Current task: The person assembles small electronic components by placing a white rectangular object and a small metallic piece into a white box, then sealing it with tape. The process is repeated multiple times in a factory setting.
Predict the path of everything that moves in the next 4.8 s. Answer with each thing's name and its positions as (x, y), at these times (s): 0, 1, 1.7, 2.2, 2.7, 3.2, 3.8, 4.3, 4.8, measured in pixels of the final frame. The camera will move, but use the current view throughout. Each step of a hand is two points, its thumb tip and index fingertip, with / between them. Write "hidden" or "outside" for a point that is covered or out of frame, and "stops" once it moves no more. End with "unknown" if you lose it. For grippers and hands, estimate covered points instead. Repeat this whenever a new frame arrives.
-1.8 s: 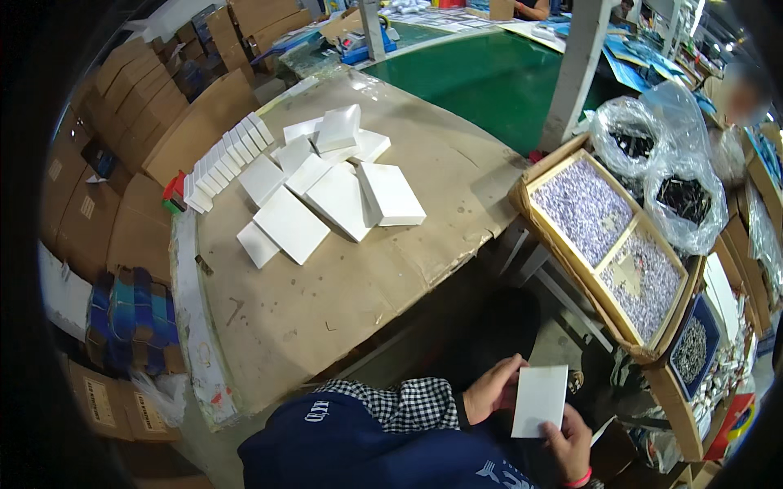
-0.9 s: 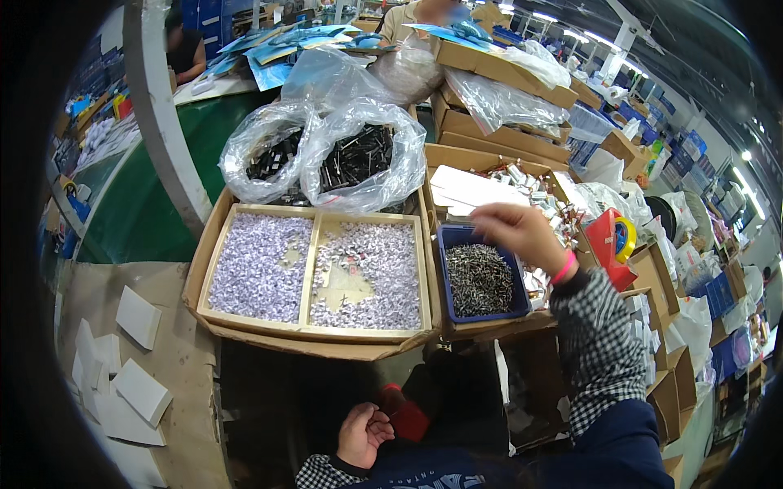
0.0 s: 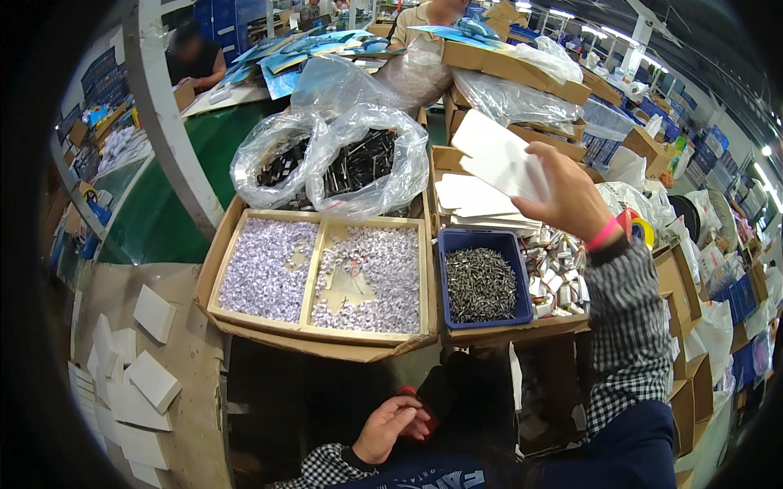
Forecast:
white folding cardboard box: (502, 158) (449, 434) (441, 435) (444, 436) (453, 440) (448, 453) (430, 435) (438, 433) (437, 439)
left hand: (409, 411)/(419, 407) (463, 470)/(441, 397) (451, 465)/(429, 400) (449, 470)/(438, 406) (440, 463)/(444, 410) (429, 445)/(437, 423) (396, 427)/(397, 407) (413, 434)/(409, 413) (419, 433)/(414, 410)
right hand: (520, 206)/(533, 157) (441, 469)/(447, 404) (443, 466)/(442, 409) (436, 467)/(447, 394) (440, 473)/(451, 395) outside/(444, 408) (443, 465)/(444, 433) (448, 444)/(454, 421) (455, 438)/(464, 411)

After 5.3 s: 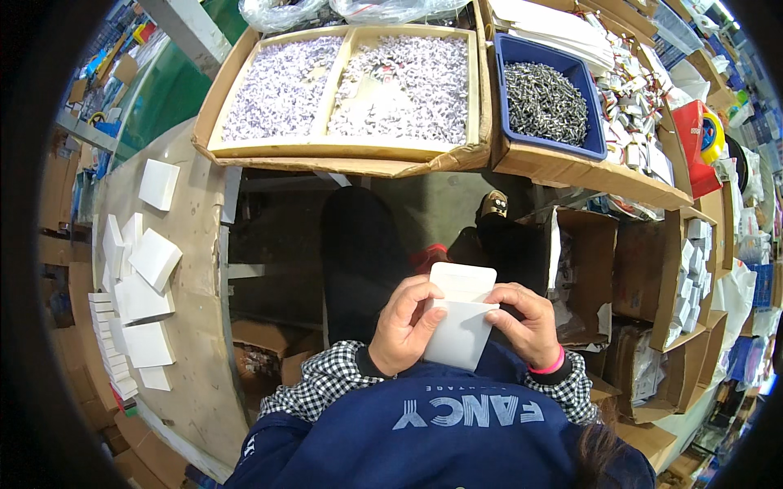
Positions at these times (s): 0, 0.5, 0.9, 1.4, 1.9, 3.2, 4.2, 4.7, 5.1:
white folding cardboard box: (459, 320) (476, 306) (483, 271) (485, 293) (480, 287) (474, 292) (469, 296) (484, 304) (483, 307)
left hand: (444, 312)/(441, 293) (471, 303)/(466, 263) (493, 315)/(477, 232) (491, 336)/(482, 256) (474, 316)/(481, 248) (474, 310)/(474, 248) (483, 311)/(473, 249) (493, 327)/(484, 252) (494, 324)/(484, 249)
right hand: (485, 318)/(485, 299) (501, 304)/(511, 262) (488, 311)/(511, 255) (493, 315)/(506, 258) (505, 289)/(510, 258) (485, 284)/(487, 260) (473, 311)/(481, 277) (483, 311)/(487, 273) (476, 314)/(481, 277)

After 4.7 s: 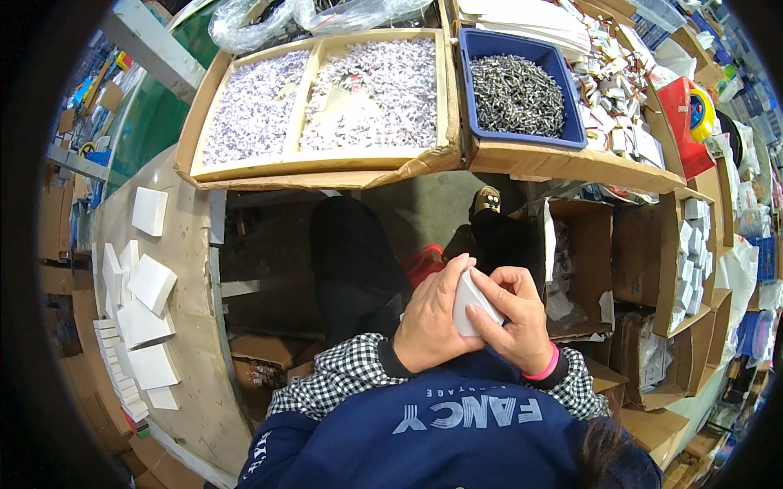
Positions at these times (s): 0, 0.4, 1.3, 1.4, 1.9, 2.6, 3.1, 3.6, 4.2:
white folding cardboard box: (472, 306) (471, 309) (469, 321) (472, 321) (482, 327) (474, 310) stops
left hand: (485, 327)/(467, 254) (485, 324)/(467, 251) (489, 350)/(510, 310) (493, 352)/(514, 304) (483, 364)/(512, 306) (465, 301)/(463, 281) (458, 295)/(456, 277) (460, 288)/(457, 269) (459, 289)/(459, 269)
right hand: (472, 313)/(473, 275) (466, 316)/(467, 279) (486, 319)/(484, 296) (485, 322)/(484, 299) (500, 321)/(502, 292) (493, 298)/(494, 284) (630, 227)/(624, 218) (707, 158)/(701, 153) (711, 168)/(703, 166)

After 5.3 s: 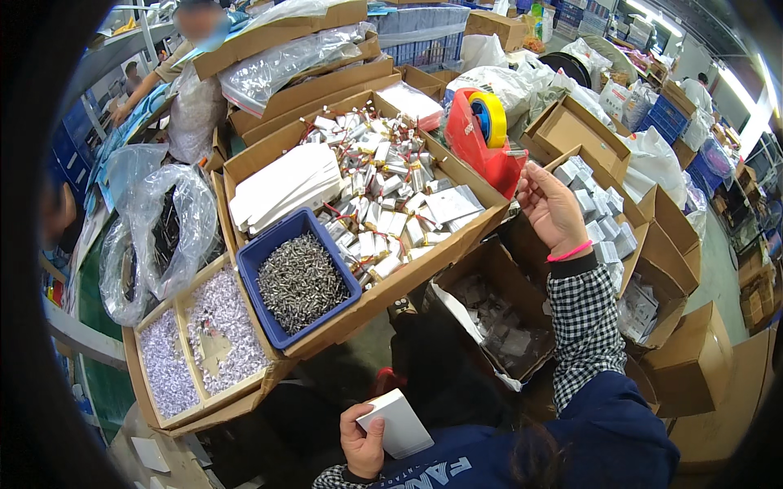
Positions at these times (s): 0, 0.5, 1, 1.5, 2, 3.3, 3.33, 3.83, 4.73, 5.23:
white folding cardboard box: (398, 424) (400, 426) (377, 421) (360, 427) (360, 429) (393, 429) (392, 429) (387, 411) (404, 403) (394, 405)
strip of clear tape: (519, 164) (510, 181) (390, 379) (361, 411) (362, 413) hidden hidden hidden hidden hidden
flat silver-white rectangular component: (454, 203) (454, 203) (454, 203) (454, 203) (454, 203) (454, 203) (454, 203) (454, 203) (434, 185) (414, 216)
left hand: (383, 421)/(370, 409) (391, 425)/(371, 408) (377, 421)/(357, 408) (372, 431)/(345, 419) (372, 434)/(340, 423) (413, 443)/(347, 398) (424, 445)/(349, 397) (415, 430)/(363, 390) (425, 426)/(382, 382) (419, 427)/(373, 385)
right hand: (534, 164)/(526, 166) (522, 173)/(517, 173) (399, 390)/(387, 353) (365, 420)/(363, 392) (364, 423)/(365, 394) (372, 395)/(364, 412) (372, 402)/(362, 417) (459, 299)/(455, 293) (436, 179)/(440, 167) (416, 232)/(430, 202)

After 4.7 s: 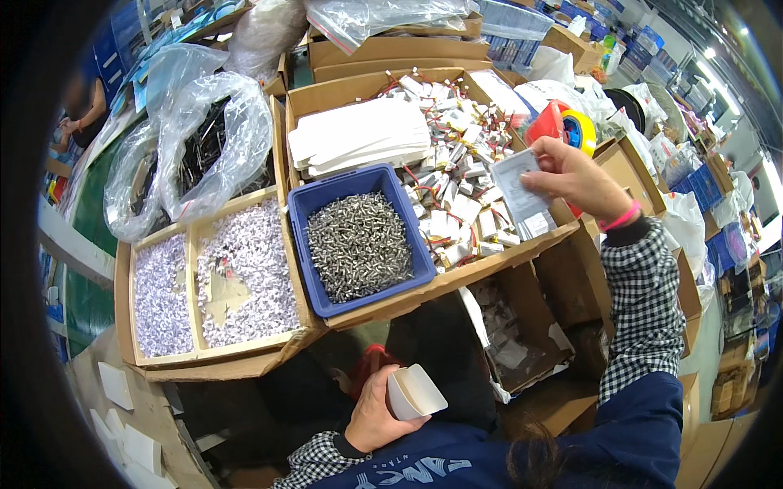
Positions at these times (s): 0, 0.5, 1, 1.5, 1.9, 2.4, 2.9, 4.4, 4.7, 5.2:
white folding cardboard box: (414, 392) (404, 393) (392, 394) (385, 399) (383, 396) (352, 383) (356, 385) (369, 380) (375, 381) (352, 381)
flat silver-white rectangular component: (519, 185) (483, 208) (502, 182) (515, 203) (506, 202) (360, 379) (355, 378) hidden hidden hidden
left hand: (427, 420)/(398, 367) (422, 420)/(388, 368) (412, 418)/(371, 370) (409, 423)/(367, 376) (405, 420)/(361, 374) (369, 392)/(319, 368) (375, 393)/(327, 368) (393, 401)/(344, 364) (396, 402)/(354, 364) (372, 398)/(336, 357)
right hand: (524, 179)/(528, 169) (483, 224)/(501, 198) (501, 191)/(517, 182) (515, 213)/(514, 197) (512, 211)/(502, 163) (366, 382)/(361, 367) (366, 384)/(363, 372) (328, 262)/(323, 249) (229, 152)/(228, 146) (153, 142)/(157, 134)

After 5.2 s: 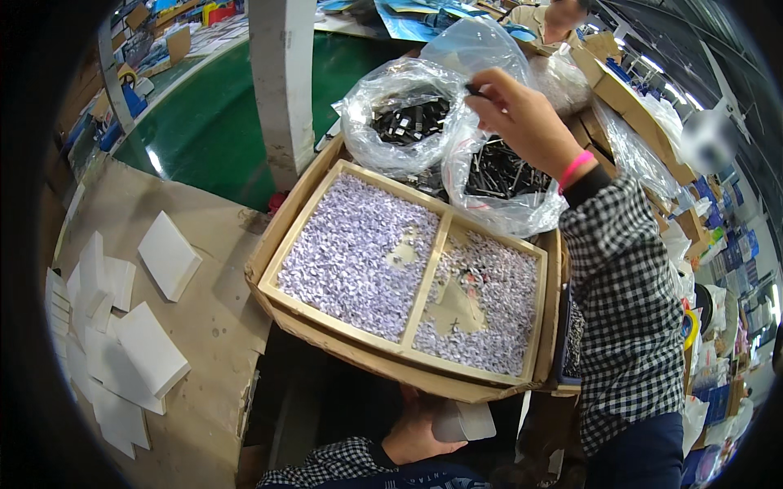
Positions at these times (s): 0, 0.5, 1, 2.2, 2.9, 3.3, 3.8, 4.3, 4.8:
white folding cardboard box: (460, 421) (458, 418) (455, 415) (436, 433) (453, 431) (453, 426) (471, 423) (453, 422) (435, 415)
thin black plastic part: (475, 90) hidden hidden (486, 457) hidden hidden hidden hidden hidden
small black plastic part: hidden hidden (454, 157) (486, 461) hidden hidden hidden hidden hidden
small metal screw: hidden hidden hidden hidden hidden (574, 329) (528, 418) hidden hidden
left hand: (465, 441)/(462, 396) (461, 423)/(453, 395) (461, 439)/(443, 388) (458, 455)/(437, 408) (462, 452)/(442, 407) (461, 448)/(440, 403) (474, 444)/(459, 401) (462, 447)/(435, 397) (449, 442)/(415, 390)
right hand: (475, 108)/(474, 103) (413, 125)/(420, 121) (470, 176)/(458, 150) (505, 479)/(501, 469) (585, 344)/(585, 329) (580, 334)/(584, 326) (549, 417)/(551, 412) (523, 358)/(519, 350) (467, 275)/(469, 269)

